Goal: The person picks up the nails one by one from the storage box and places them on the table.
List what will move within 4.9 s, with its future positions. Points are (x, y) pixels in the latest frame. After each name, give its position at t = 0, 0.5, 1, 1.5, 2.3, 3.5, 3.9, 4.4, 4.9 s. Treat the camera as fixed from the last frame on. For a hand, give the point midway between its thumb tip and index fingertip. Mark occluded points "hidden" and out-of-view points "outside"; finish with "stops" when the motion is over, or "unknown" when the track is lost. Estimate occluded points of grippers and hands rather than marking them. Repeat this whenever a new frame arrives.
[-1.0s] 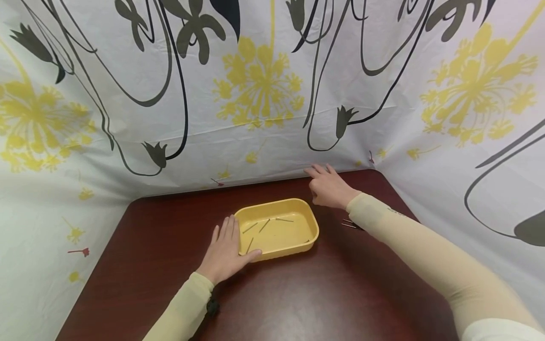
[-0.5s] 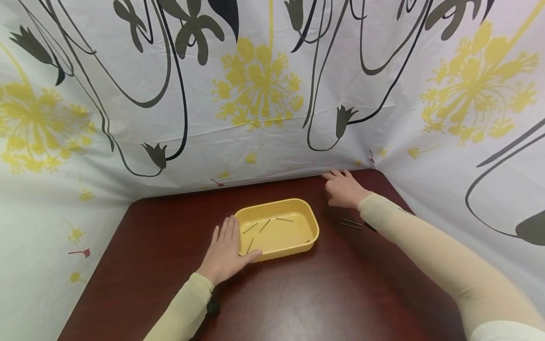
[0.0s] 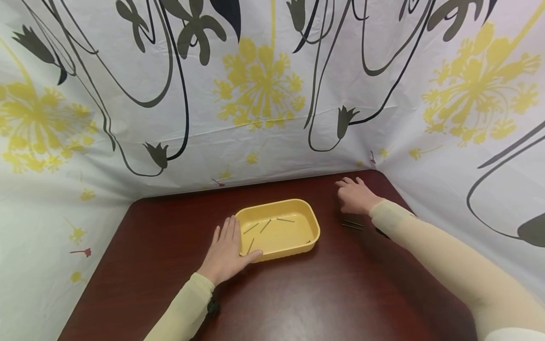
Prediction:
right hand: (350, 208) (358, 215) (360, 217) (359, 218) (348, 201) (295, 204) (286, 212) (287, 217) (289, 218)

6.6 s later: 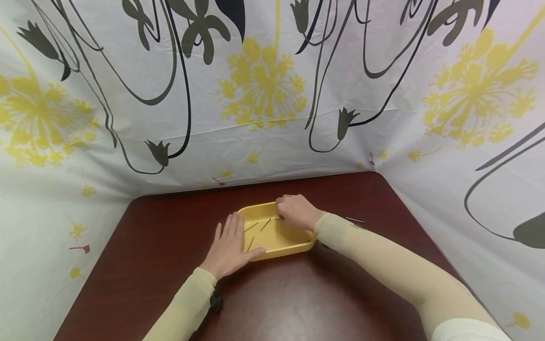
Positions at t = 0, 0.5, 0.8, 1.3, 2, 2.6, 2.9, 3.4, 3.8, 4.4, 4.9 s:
thin metal nail: (279, 219) (283, 215) (290, 210) (303, 205) (330, 210) (342, 221) (345, 226) (345, 228) (345, 228) hidden hidden
right hand: (290, 216) (294, 214) (298, 213) (309, 207) (339, 213) (354, 225) (356, 230) (356, 232) (356, 230) (339, 210) (321, 214)

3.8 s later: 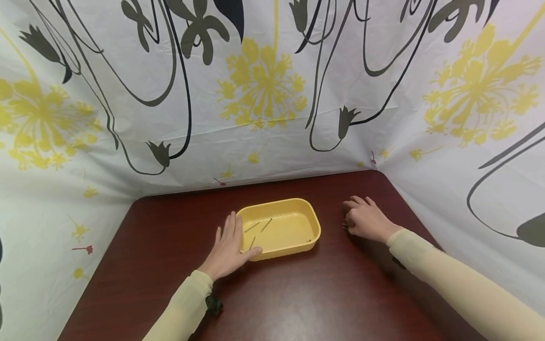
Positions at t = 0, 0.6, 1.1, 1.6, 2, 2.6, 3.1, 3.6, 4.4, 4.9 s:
left hand: (253, 230) (254, 214) (265, 223) (269, 237) (269, 246) (266, 246) (261, 242) (257, 240) (260, 239) (260, 236)
right hand: (357, 230) (340, 210) (322, 213) (311, 218) stops

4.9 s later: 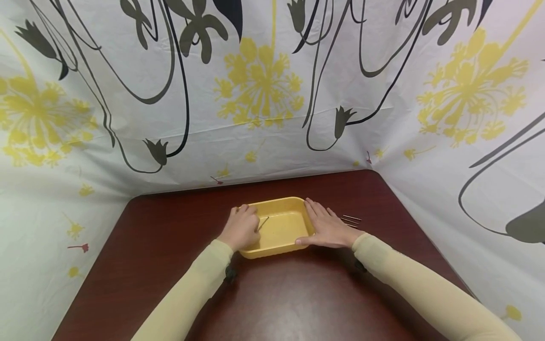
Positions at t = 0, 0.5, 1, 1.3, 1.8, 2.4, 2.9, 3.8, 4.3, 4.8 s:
thin metal nail: hidden (250, 225) (234, 219) (220, 218) (206, 229) (201, 238) (200, 241) hidden hidden hidden
left hand: (257, 234) (249, 229) (234, 224) (221, 226) (207, 237) (202, 245) (202, 246) (233, 208) (257, 209) (267, 220)

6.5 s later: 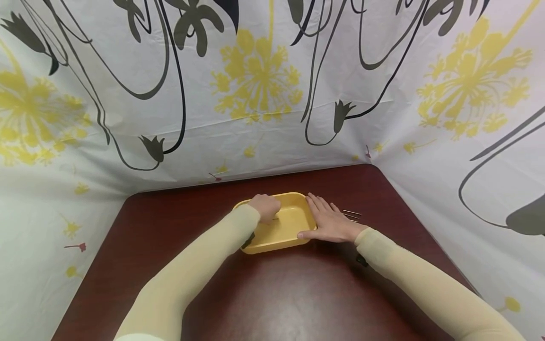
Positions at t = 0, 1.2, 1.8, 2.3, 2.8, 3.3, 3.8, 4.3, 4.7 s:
thin metal nail: (275, 218) (266, 215) (251, 212) (222, 217) (206, 230) (206, 235) (205, 237) (201, 241) (201, 241)
left hand: (277, 217) (263, 220) (250, 217) (221, 223) (206, 236) (205, 241) (204, 242) (212, 221) (232, 207)

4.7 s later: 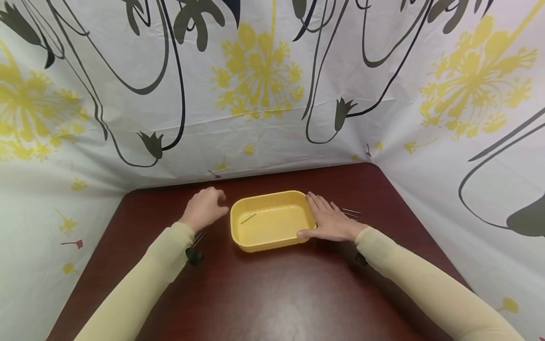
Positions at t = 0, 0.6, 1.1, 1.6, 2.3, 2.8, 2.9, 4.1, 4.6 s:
thin metal nail: (249, 218) (249, 218) hidden hidden hidden hidden hidden (207, 217) (197, 223)
left hand: (231, 205) (250, 213) (255, 217) (257, 216) (256, 217) (253, 219) (250, 219) (204, 225) (195, 232)

